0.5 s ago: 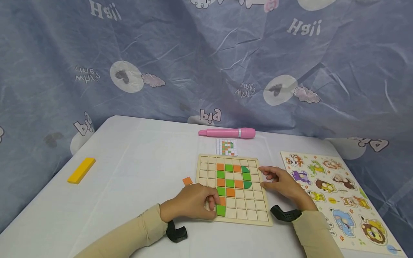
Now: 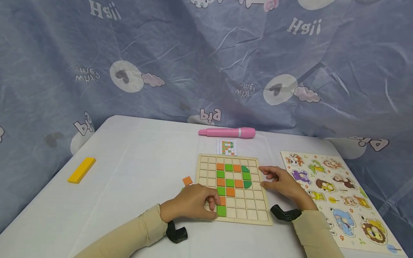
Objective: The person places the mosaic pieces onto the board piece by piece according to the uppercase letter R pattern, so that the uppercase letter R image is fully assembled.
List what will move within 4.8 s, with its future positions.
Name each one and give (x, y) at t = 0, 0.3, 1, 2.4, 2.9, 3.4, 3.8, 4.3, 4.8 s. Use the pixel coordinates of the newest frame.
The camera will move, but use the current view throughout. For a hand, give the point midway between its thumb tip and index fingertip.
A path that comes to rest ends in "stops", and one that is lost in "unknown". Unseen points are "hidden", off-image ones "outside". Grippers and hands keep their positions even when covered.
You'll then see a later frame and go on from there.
orange square tile: (187, 181) (187, 181) (187, 181) (187, 181) (187, 181) (188, 181) (190, 177) (191, 173) (204, 175)
left hand: (221, 212) (221, 213) (214, 193) (191, 173) (190, 177) (190, 180) (191, 179) (193, 174) (206, 178)

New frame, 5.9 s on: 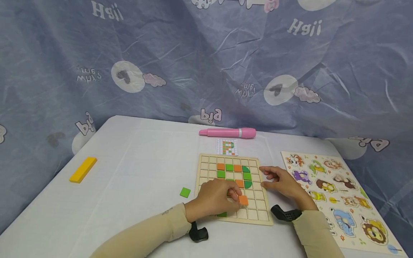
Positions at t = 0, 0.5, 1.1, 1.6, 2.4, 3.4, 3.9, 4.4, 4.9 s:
orange square tile: (243, 200) (253, 211) stops
green square tile: (185, 192) (185, 192) (185, 192) (185, 192) (185, 192) (185, 192) (185, 192) (186, 192) (187, 184)
left hand: (243, 202) (251, 212) (252, 215) (253, 215) (227, 201) (192, 181) (188, 189) (187, 194) (188, 186)

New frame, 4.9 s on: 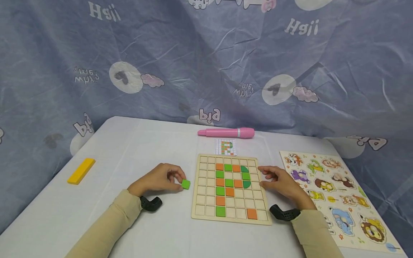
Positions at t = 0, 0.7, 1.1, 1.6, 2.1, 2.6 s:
green square tile: (186, 184) (194, 179) (208, 184) (228, 193) (239, 201) hidden
left hand: (187, 186) (196, 181) (210, 187) (231, 196) (242, 204) unknown

